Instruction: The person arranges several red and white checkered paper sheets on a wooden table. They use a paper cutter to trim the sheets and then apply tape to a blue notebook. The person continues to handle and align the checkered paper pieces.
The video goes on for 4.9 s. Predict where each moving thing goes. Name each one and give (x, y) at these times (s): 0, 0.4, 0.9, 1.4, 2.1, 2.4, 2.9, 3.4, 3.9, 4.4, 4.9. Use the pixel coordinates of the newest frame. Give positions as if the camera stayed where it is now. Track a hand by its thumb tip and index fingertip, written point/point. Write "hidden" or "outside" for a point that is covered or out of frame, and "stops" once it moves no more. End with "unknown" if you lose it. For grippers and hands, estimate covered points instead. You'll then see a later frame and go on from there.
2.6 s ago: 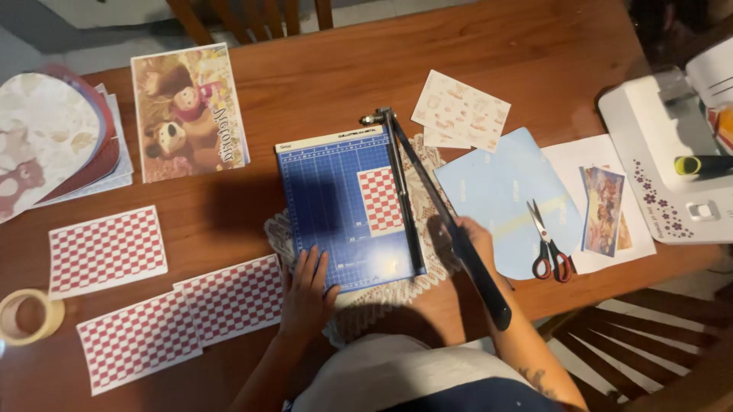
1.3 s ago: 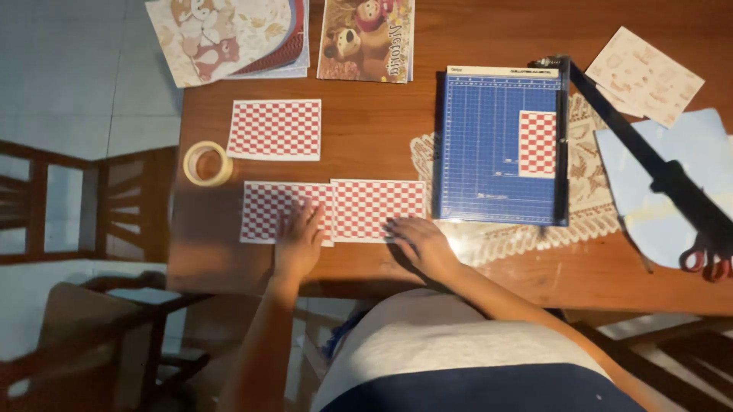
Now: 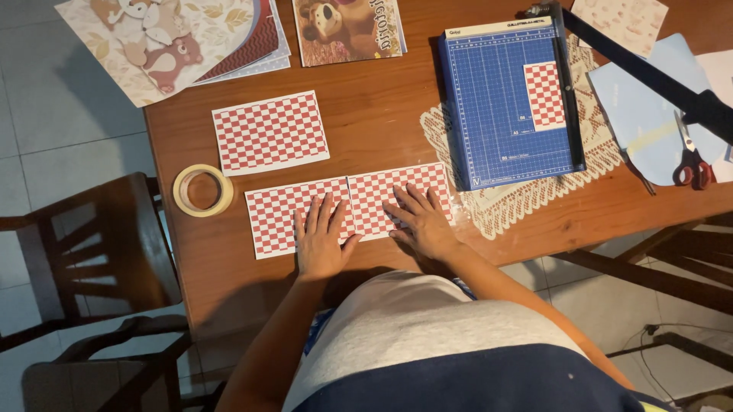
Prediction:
red and white checkered sheet: (300, 216) (299, 217) (300, 216) (299, 217) (313, 217) (310, 216) (331, 212) (370, 195) stops
red and white checkered sheet: (399, 200) (399, 200) (399, 200) (399, 200) (390, 204) (384, 208) (268, 222) (273, 226) (277, 221) stops
left hand: (361, 235)/(343, 201) (361, 236)/(343, 201) (362, 234)/(344, 199) (361, 235)/(344, 199) (372, 229)/(342, 192) (348, 219)/(328, 193) (232, 238)/(211, 227) (235, 240)/(215, 229) (239, 236)/(219, 224) stops
right hand: (389, 235)/(384, 205) (389, 234)/(384, 205) (388, 234)/(385, 204) (389, 234)/(384, 205) (373, 238)/(376, 200) (374, 238)/(374, 204) (369, 247)/(360, 223) (411, 224)/(406, 207) (398, 226)/(392, 202) stops

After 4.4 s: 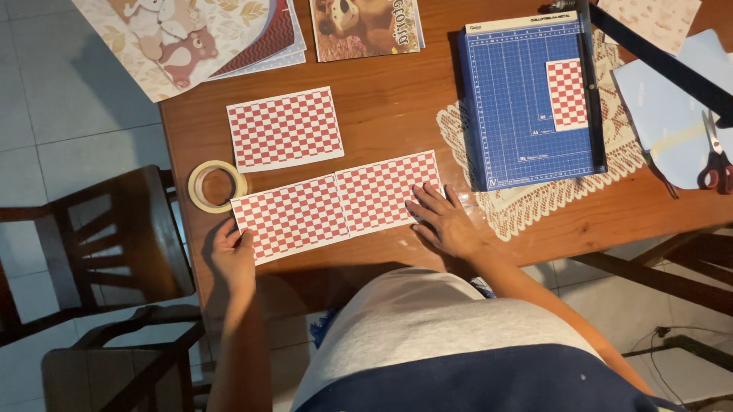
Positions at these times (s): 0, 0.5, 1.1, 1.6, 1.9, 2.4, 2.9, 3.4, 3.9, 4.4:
small red and white checkered piece: (566, 94) (566, 94) (566, 94) (566, 94) (573, 91) (544, 112) (525, 139) (501, 153) (470, 224) (470, 192)
left hand: (252, 231)/(235, 219) (252, 232)/(236, 220) (254, 231)/(238, 220) (252, 233)/(226, 223) (264, 243)/(247, 228) (316, 237)/(312, 225) (355, 233)/(354, 220) (376, 242)/(374, 229) (397, 207)/(422, 214) (406, 226)/(409, 216)
right hand: (412, 227)/(405, 203) (414, 227)/(405, 204) (414, 228)/(406, 205) (425, 216)/(425, 185) (529, 128)/(574, 104) (494, 165)/(531, 131) (480, 189)/(508, 161) (490, 192)/(491, 178) (483, 196)/(482, 203) (502, 180)/(492, 173)

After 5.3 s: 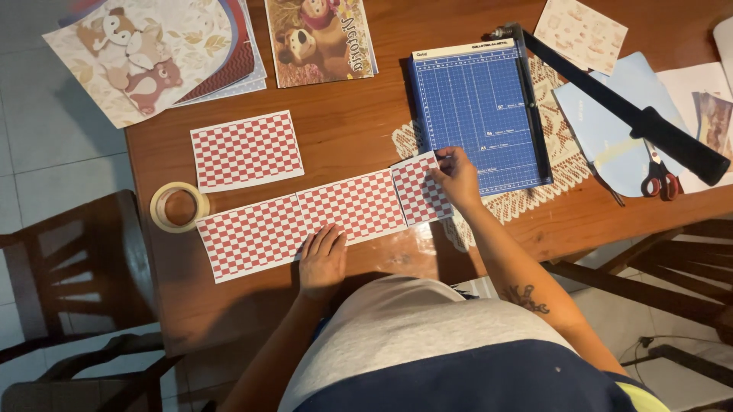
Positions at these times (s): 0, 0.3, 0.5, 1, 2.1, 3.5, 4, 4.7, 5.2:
red and white checkered sheet: (252, 238) (252, 238) (252, 238) (252, 238) (252, 238) (265, 245) stops
small red and white checkered piece: (420, 189) (420, 188) (421, 188) (420, 188) (394, 163) (197, 276) (203, 269) stops
left hand: (346, 245)/(345, 233) (345, 245)/(345, 234) (346, 245)/(345, 233) (345, 245)/(345, 233) (376, 249)/(361, 223) (191, 282)/(190, 281) (197, 271)/(192, 271) (193, 273)/(186, 273) (195, 269)/(189, 266)
right hand: (431, 172)/(438, 154) (431, 172)/(439, 155) (431, 172)/(440, 155) (431, 172)/(440, 156) (394, 194)/(402, 199) (319, 277)/(299, 257) (323, 276)/(300, 256) stops

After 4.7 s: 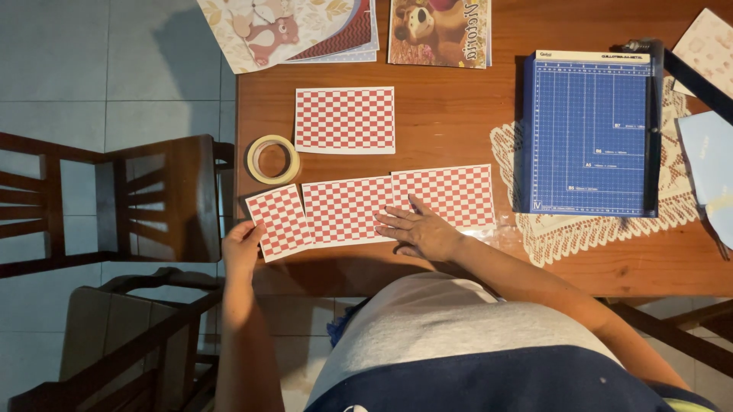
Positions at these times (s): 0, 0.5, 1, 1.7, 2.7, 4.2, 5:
red and white checkered sheet: (443, 198) (443, 198) (443, 198) (444, 200) (367, 201) (336, 212) (336, 212)
red and white checkered sheet: (349, 211) (351, 211) (350, 211) (359, 211) (359, 211) (431, 197) (431, 198)
small red and white checkered piece: (279, 222) (283, 221) (283, 221) (303, 210) (311, 223) (249, 227) (263, 224)
left hand: (267, 224)/(260, 222) (268, 220)/(263, 217) (268, 220)/(264, 216) (291, 212)/(288, 213) (297, 221)/(294, 226) (242, 227)/(235, 228) (257, 222)/(248, 222)
right hand: (398, 253)/(377, 231) (398, 254)/(378, 230) (396, 255)/(377, 231) (475, 221)/(506, 209) (408, 210)/(409, 215) (439, 221)/(438, 191) (437, 221)/(437, 191)

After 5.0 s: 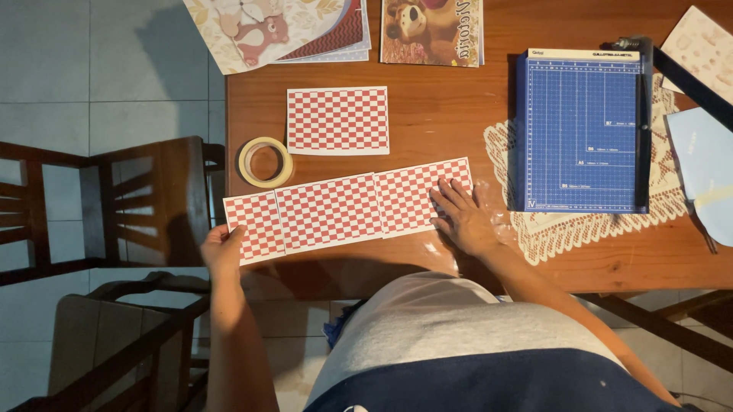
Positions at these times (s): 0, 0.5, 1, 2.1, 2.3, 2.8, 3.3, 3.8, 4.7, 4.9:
left hand: (248, 225)/(239, 225) (234, 232)/(215, 228) (312, 240)/(301, 221) (314, 241)/(302, 220) (314, 241)/(302, 221) (314, 241)/(302, 221) (283, 238)/(265, 220) (286, 242)/(267, 222) stops

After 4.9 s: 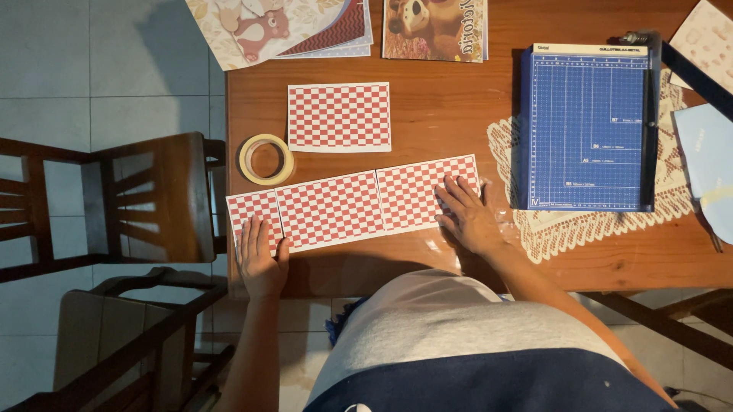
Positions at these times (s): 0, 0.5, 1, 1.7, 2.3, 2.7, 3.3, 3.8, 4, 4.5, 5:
red and white checkered sheet: (331, 211) (331, 211) (331, 211) (331, 211) (331, 211) (331, 208) (332, 209) (391, 201) (515, 199) (568, 193) (579, 181)
left hand: (288, 239)/(266, 223) (289, 238)/(266, 222) (288, 237)/(266, 222) (288, 238)/(266, 222) (367, 251)/(354, 224) (386, 249)/(380, 222) (362, 208)/(349, 159) (404, 169)/(399, 163) (547, 161)/(538, 153) (586, 153)/(574, 154) (628, 145)/(619, 144)
right hand: (436, 217)/(436, 187) (436, 217)/(436, 187) (436, 217)/(436, 187) (436, 217)/(436, 187) (423, 219)/(418, 189) (421, 223)/(416, 195) (429, 227)/(427, 199) (533, 240)/(531, 220) (582, 218)/(563, 211) (622, 203)/(614, 214) (622, 202)/(613, 216)

